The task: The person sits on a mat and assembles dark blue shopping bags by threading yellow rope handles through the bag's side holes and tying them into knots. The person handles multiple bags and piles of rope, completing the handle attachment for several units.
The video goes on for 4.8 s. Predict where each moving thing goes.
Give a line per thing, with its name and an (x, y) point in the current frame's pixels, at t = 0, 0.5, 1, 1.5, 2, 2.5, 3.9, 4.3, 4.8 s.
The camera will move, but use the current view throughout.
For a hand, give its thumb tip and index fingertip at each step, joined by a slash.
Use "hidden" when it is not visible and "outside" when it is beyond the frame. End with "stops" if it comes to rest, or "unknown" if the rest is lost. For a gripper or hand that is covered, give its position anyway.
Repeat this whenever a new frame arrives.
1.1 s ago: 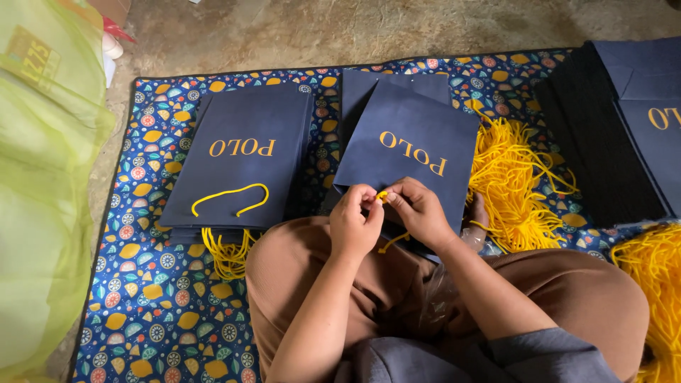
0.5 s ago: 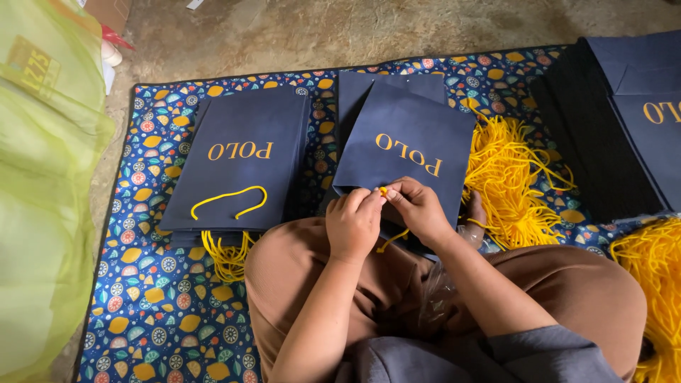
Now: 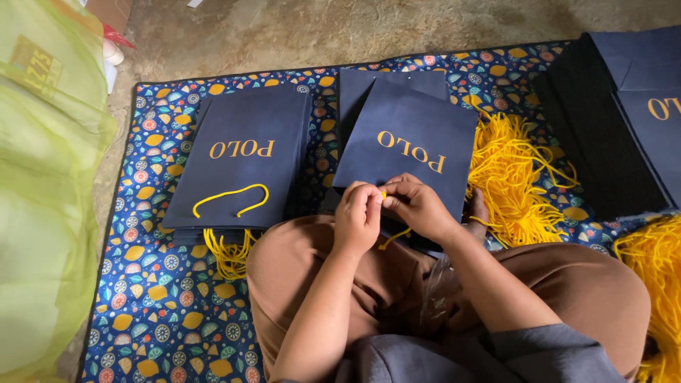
left hand: (377, 193)/(377, 195) (365, 192)/(367, 197) (387, 203)/(381, 192) (376, 203)/(374, 192) (376, 200)/(376, 192) (374, 197)/(375, 195) (381, 202)/(380, 196) stops

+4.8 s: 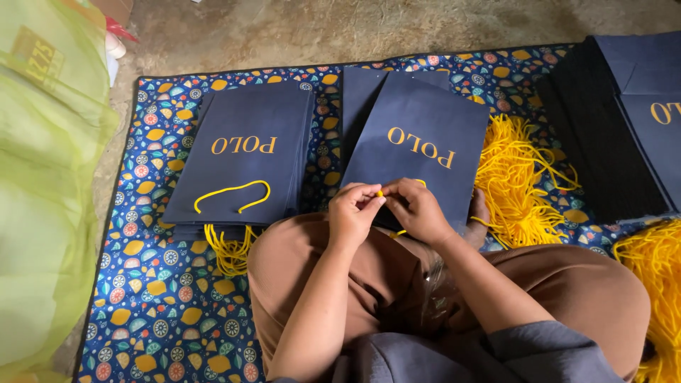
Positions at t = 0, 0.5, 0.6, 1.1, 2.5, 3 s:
left hand: (383, 197)/(381, 187) (378, 192)/(376, 191) (378, 191)/(376, 190) (373, 191)/(374, 193) (393, 207)/(385, 193) (381, 207)/(383, 205)
right hand: (383, 199)/(382, 195) (379, 200)/(378, 190) (380, 200)/(381, 191) (383, 198)/(385, 196) (389, 199)/(388, 199) (397, 199)/(390, 199)

